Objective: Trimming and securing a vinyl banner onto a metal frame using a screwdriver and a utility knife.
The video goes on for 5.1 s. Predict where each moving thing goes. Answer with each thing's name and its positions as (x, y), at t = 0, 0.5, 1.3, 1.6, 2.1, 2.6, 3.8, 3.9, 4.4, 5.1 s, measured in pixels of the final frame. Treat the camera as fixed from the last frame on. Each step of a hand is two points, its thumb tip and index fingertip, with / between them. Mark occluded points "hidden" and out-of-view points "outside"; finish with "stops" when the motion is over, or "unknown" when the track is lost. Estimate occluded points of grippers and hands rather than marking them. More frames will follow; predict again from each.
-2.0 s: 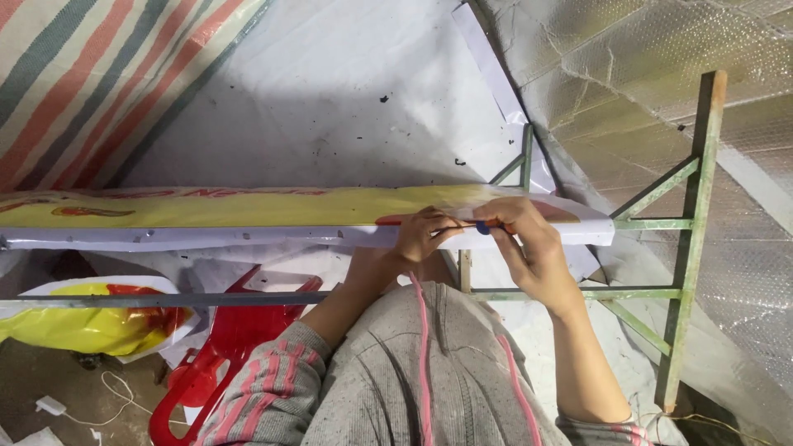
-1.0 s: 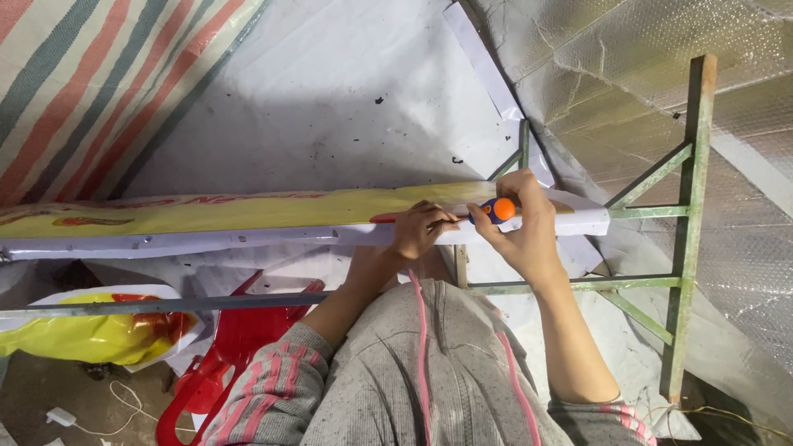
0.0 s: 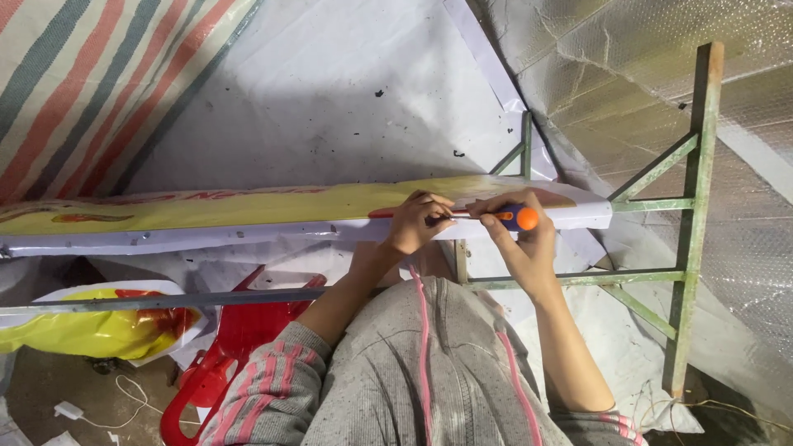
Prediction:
blue and orange screwdriver: (506, 217) (514, 233) (480, 220) (479, 228) (470, 254) (471, 253) (468, 255) (467, 253) stops
left hand: (457, 222)/(447, 218) (448, 206)/(450, 205) (440, 208)/(444, 199) (440, 208)/(444, 203) (446, 212)/(449, 209) (438, 207)/(443, 205) (441, 209)/(433, 219) (442, 207)/(434, 210) (436, 208)/(432, 213) (436, 211)/(429, 216)
right hand: (483, 216)/(492, 210) (490, 223)/(495, 204) (483, 227)/(479, 215) (482, 237)/(481, 225) (472, 253)/(461, 235) (470, 256)/(460, 232) (461, 253)/(455, 222) stops

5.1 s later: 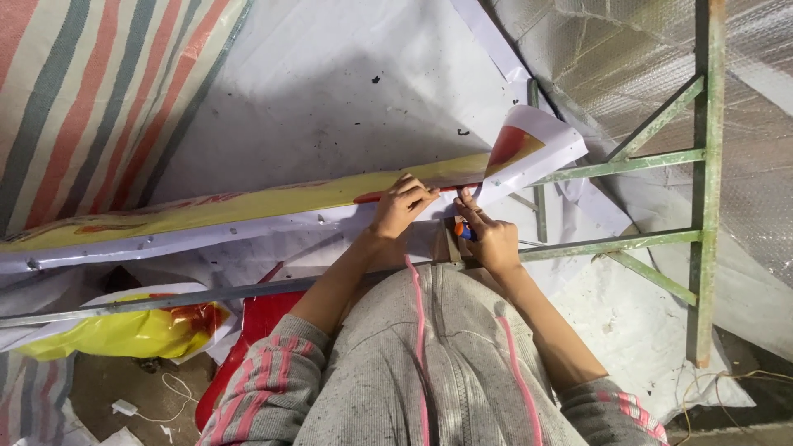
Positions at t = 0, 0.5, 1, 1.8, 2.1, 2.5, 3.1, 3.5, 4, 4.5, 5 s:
blue and orange screwdriver: (468, 230) (466, 229) (464, 179) (466, 162) (465, 162) (465, 162) (472, 194) (473, 216) (470, 224) stops
left hand: (436, 193)/(430, 199) (433, 191)/(428, 193) (434, 185)/(430, 181) (432, 182)/(428, 178) (432, 182)/(427, 179) (434, 182)/(430, 180) (432, 185)/(431, 182) (432, 182)/(434, 179) (436, 179)/(433, 177) (434, 169)/(433, 167) (436, 173)/(443, 170)
right hand: (466, 237)/(454, 204) (461, 232)/(454, 204) (471, 186)/(463, 171) (458, 174)/(461, 163) (456, 174)/(462, 163) (454, 174)/(460, 163) (474, 202)/(468, 188) (470, 217)/(466, 207) (470, 225)/(464, 209) stops

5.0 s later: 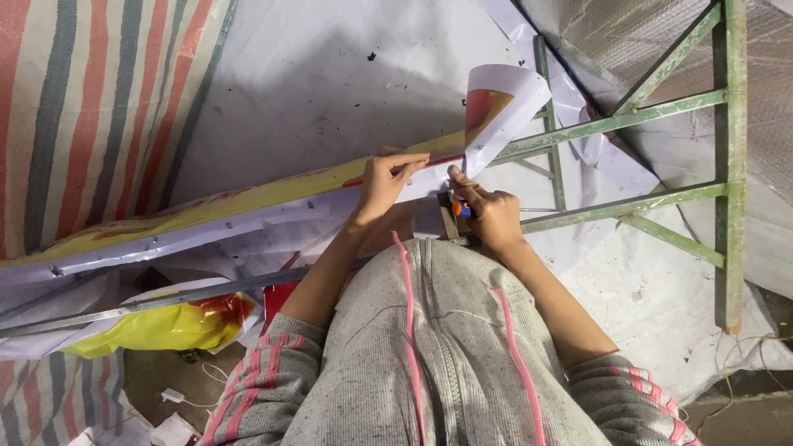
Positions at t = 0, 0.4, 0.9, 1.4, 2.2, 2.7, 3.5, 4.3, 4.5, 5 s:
blue and orange screwdriver: (467, 209) (467, 208) (464, 212) (537, 199) (473, 186) (469, 176) (467, 173) (428, 142) (442, 132) (436, 155)
left hand: (420, 159)/(427, 155) (420, 166)/(429, 159) (422, 170)/(428, 171) (421, 165)/(414, 161) (430, 180)/(424, 159) (430, 180)/(424, 154) (444, 177)/(432, 172) (450, 188)/(441, 181) (453, 175)/(445, 165) (447, 175)/(438, 143)
right hand: (462, 212)/(455, 196) (465, 213)/(455, 195) (458, 213)/(449, 192) (510, 177)/(498, 174) (460, 165)/(454, 183) (449, 152)/(445, 173) (448, 148)/(446, 171) (403, 143)/(406, 142) (418, 131)/(420, 140) (413, 159)/(422, 166)

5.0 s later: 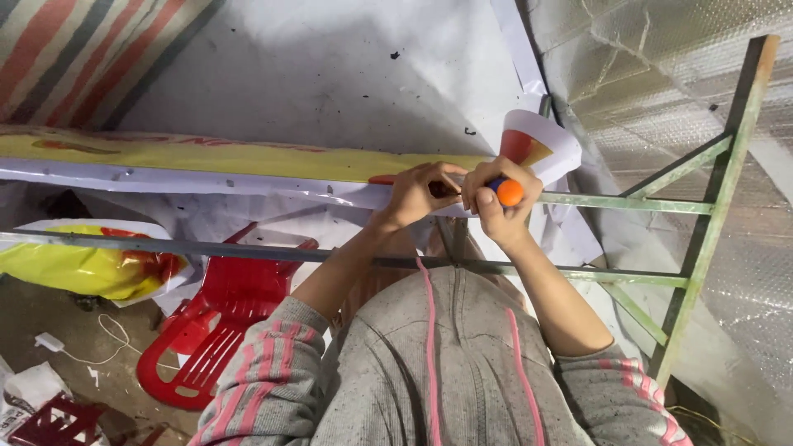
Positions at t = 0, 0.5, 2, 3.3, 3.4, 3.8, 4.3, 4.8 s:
blue and orange screwdriver: (501, 192) (521, 214) (512, 209) (499, 227) (495, 233) (493, 295) (482, 299) (490, 306)
left hand: (460, 203)/(465, 172) (462, 202)/(462, 181) (459, 198)/(454, 196) (461, 207)/(463, 191) (461, 208)/(457, 193) (457, 203)/(456, 200) (462, 202)/(459, 182) (461, 204)/(456, 200)
right hand: (483, 189)/(476, 195) (519, 213)/(495, 211) (512, 196)/(524, 198) (510, 236)/(492, 236) (497, 248)/(486, 241) (483, 293)/(469, 285) (468, 300)/(459, 292) (476, 304)/(468, 298)

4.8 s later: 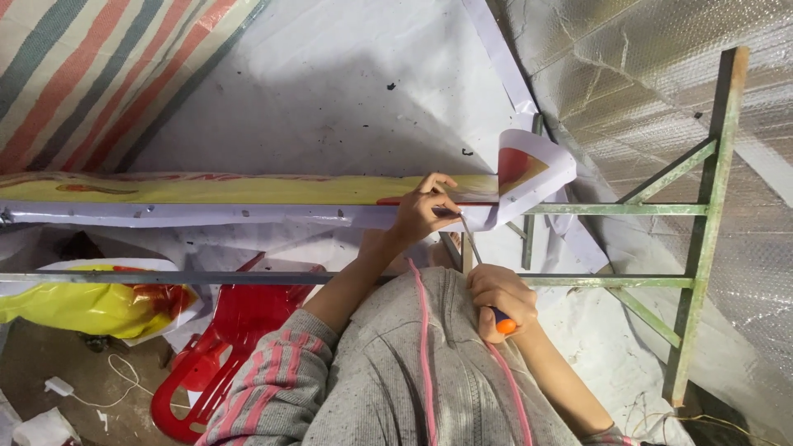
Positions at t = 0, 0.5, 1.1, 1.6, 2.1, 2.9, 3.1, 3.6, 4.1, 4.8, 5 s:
blue and orange screwdriver: (494, 310) (486, 312) (495, 237) (500, 212) (494, 204) (491, 202) (481, 178) (489, 184) (479, 191) (469, 183) (478, 186)
right hand: (481, 308)/(473, 303) (470, 309)/(465, 305) (479, 230)/(477, 245) (483, 202)/(481, 219) (476, 191)/(476, 209) (475, 186)/(476, 203) (474, 186)/(457, 158) (465, 179)/(487, 168) (487, 183)/(458, 175) (475, 172)/(453, 164) (466, 175)/(467, 167)

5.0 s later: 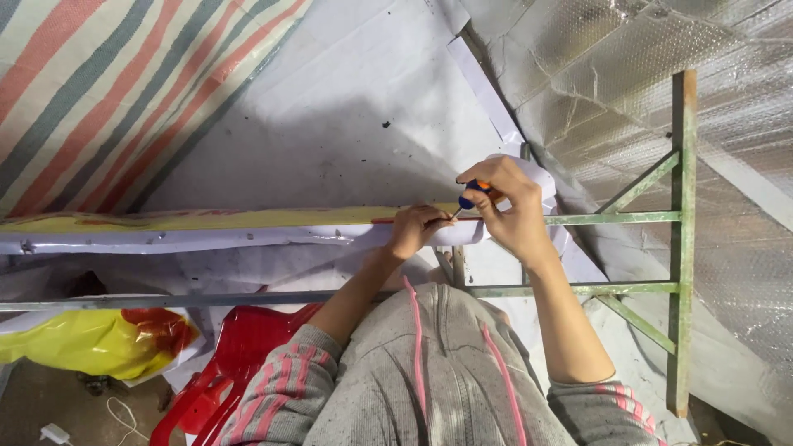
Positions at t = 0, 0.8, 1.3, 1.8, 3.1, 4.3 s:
blue and orange screwdriver: (471, 197) (487, 220) (487, 211) (471, 210) stops
right hand: (460, 187)/(460, 180) (466, 205)/(488, 216) (462, 209)/(470, 203) (467, 207)/(463, 204) (476, 208)/(462, 195) (471, 236)/(459, 225)

